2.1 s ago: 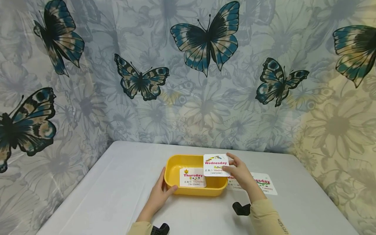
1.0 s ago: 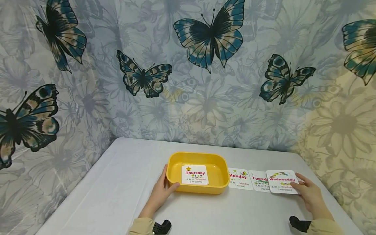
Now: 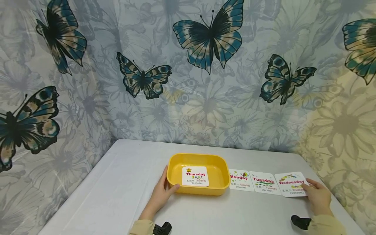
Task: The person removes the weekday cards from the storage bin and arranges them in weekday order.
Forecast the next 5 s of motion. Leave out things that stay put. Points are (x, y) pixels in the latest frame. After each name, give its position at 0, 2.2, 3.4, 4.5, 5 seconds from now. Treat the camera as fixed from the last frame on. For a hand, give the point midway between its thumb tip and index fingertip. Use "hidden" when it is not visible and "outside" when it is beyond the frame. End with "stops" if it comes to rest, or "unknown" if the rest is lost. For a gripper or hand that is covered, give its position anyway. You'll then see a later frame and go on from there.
right hand: (309, 182) (296, 170) (228, 159) (206, 164) (205, 171)

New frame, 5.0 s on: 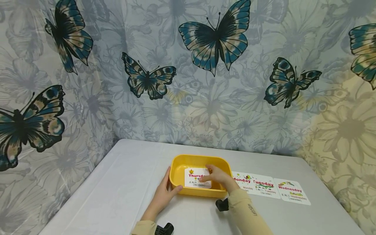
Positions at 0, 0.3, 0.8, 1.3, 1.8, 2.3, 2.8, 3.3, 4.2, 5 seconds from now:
Thursday flash card: (197, 178) (197, 178) (198, 178) (198, 178) (201, 176) (204, 170) (231, 175) (244, 196) (246, 206) (246, 206)
right hand: (208, 173) (208, 175) (209, 177) (210, 178) (212, 174) (218, 165) (247, 170) (259, 190) (259, 199) (260, 201)

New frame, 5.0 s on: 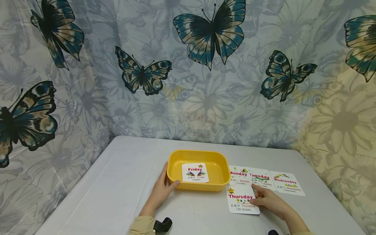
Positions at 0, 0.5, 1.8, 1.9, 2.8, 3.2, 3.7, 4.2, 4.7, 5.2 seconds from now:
right hand: (256, 194) (255, 194) (257, 196) (257, 196) (260, 167) (236, 158) (212, 159) (202, 162) (205, 170) (205, 172)

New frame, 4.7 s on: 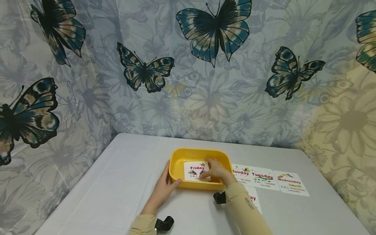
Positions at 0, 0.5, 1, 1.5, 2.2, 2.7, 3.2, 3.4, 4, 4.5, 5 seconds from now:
Friday flash card: (197, 172) (197, 172) (198, 172) (200, 169) (210, 166) (243, 186) (271, 202) (274, 203) stops
right hand: (207, 169) (208, 171) (209, 171) (212, 168) (226, 161) (256, 179) (283, 194) (286, 195) (291, 198) stops

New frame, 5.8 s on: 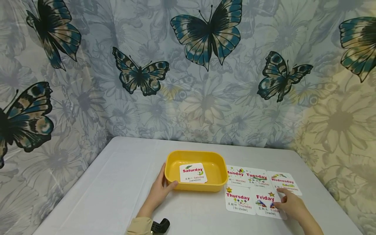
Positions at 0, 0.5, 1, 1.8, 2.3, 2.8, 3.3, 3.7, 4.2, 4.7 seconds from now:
right hand: (282, 199) (283, 191) (266, 173) (223, 165) (209, 163) (204, 165) (202, 166) (202, 169) (203, 171) (204, 172)

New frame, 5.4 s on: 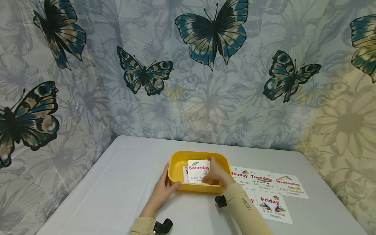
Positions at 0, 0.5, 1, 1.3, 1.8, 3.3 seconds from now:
Saturday flash card: (199, 171) (201, 168) (202, 167) (203, 167) (206, 168) (243, 187)
right hand: (210, 170) (212, 164) (214, 161) (215, 160) (220, 161) (257, 178)

